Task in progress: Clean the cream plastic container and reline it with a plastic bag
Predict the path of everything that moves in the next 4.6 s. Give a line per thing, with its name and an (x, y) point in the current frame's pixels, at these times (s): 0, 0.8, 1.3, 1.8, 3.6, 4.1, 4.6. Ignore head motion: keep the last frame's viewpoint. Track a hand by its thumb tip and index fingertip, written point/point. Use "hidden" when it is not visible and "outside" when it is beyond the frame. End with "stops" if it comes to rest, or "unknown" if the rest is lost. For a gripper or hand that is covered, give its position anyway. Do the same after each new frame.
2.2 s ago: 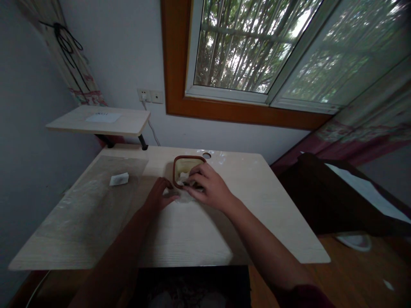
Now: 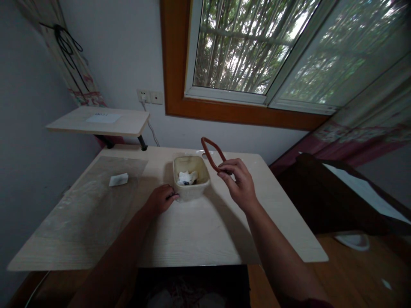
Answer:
cream plastic container: (191, 177) (191, 177) (191, 177) (191, 177) (191, 186) stops
brown square rim ring: (215, 157) (232, 182) (227, 187) (226, 186) (229, 189) stops
clear plastic liner bag: (191, 177) (191, 177) (191, 177) (191, 177) (191, 186) stops
left hand: (178, 196)/(172, 199) (178, 197)/(173, 198) (179, 197)/(173, 199) (170, 190)/(167, 188) (171, 179)/(175, 166) (171, 177)/(180, 174) (168, 187)/(170, 181)
right hand: (220, 173)/(218, 171) (230, 195)/(227, 193) (223, 200)/(220, 198) (222, 199)/(223, 187) (212, 192)/(199, 175) (213, 193)/(197, 176) (211, 192)/(206, 180)

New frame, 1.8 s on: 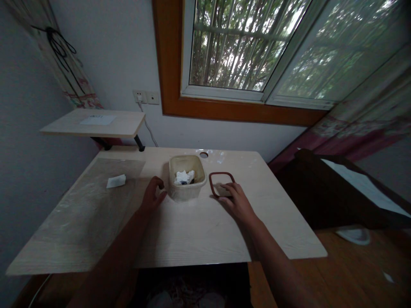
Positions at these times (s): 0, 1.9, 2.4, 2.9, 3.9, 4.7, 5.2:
cream plastic container: (187, 178) (187, 185) (186, 186) (185, 186) stops
clear plastic liner bag: (187, 178) (187, 185) (186, 186) (185, 186) (185, 186) (185, 182) (182, 181)
left hand: (166, 190)/(164, 188) (166, 179)/(171, 166) (167, 177)/(176, 174) (165, 187)/(167, 181) (163, 196)/(166, 193) (159, 182)/(159, 182) (154, 179)/(154, 179)
right hand: (220, 198)/(220, 185) (208, 191)/(195, 174) (209, 191)/(194, 176) (207, 191)/(203, 179) (205, 196)/(202, 193) (214, 186)/(212, 185) (209, 188)/(209, 187)

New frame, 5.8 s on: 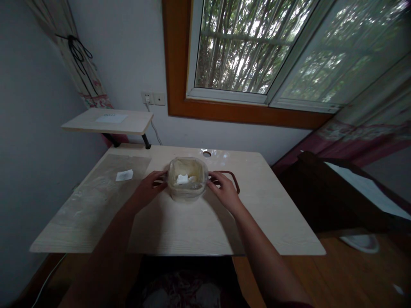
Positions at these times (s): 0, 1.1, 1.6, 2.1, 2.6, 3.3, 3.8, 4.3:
left hand: (167, 183)/(168, 174) (157, 178)/(159, 177) (163, 180)/(167, 180) (164, 181)/(166, 176) (163, 185)/(165, 187) (163, 178)/(163, 179) (162, 178)/(162, 178) (159, 181)/(156, 172)
right hand: (207, 182)/(205, 174) (206, 183)/(204, 179) (204, 184)/(202, 181) (206, 183)/(203, 183) (204, 184)/(203, 185) (207, 181)/(206, 181) (211, 178)/(211, 180) (205, 188)/(206, 178)

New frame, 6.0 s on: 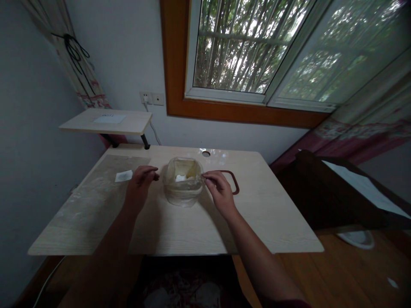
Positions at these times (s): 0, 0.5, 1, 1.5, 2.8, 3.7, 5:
left hand: (154, 174)/(157, 171) (162, 187)/(168, 183) (161, 180)/(163, 180) (162, 176)/(163, 177) (164, 172)/(163, 174) (168, 189)/(165, 186) (166, 187)/(165, 187)
right hand: (207, 181)/(204, 177) (203, 184)/(199, 176) (206, 180)/(203, 179) (208, 177)/(207, 178) (204, 172)/(205, 173) (199, 188)/(200, 189) (207, 178)/(205, 186)

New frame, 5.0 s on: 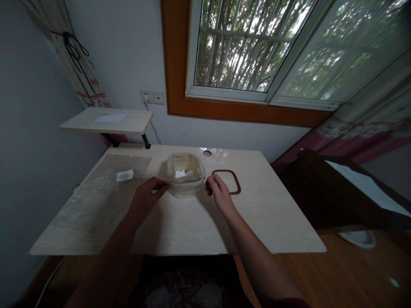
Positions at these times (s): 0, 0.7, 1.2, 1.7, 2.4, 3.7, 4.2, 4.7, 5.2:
left hand: (168, 187)/(166, 187) (169, 188)/(170, 180) (169, 187)/(170, 182) (165, 182)/(166, 175) (168, 171)/(169, 170) (163, 162)/(164, 162) (166, 158)/(168, 157) (172, 159)/(172, 159) (165, 154)/(166, 155)
right hand: (209, 178)/(207, 186) (204, 177)/(207, 185) (204, 168)/(207, 178) (202, 169)/(203, 177) (203, 169)/(201, 168) (206, 159)/(206, 163) (201, 165)/(200, 166) (199, 168)/(199, 165) (198, 169)/(197, 166)

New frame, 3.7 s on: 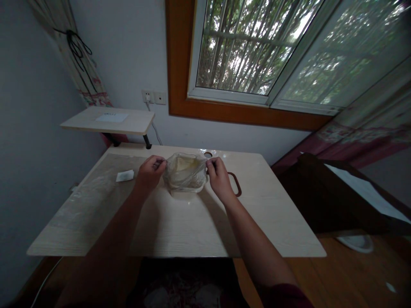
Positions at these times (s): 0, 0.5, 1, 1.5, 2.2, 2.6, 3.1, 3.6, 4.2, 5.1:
left hand: (165, 163)/(165, 164) (168, 160)/(170, 158) (173, 161)/(174, 160) (167, 155)/(168, 156) (165, 172)/(164, 167) (164, 172)/(164, 171) (163, 169)/(164, 169) (165, 169)/(165, 168) (168, 171)/(168, 168) (169, 172)/(170, 170)
right hand: (209, 162)/(208, 165) (203, 167)/(202, 168) (201, 170)/(201, 167) (200, 171)/(199, 168) (199, 170)/(201, 164) (202, 170)/(202, 169) (204, 167)/(203, 168) (202, 171)/(203, 168) (201, 169)/(202, 174) (211, 162)/(212, 169)

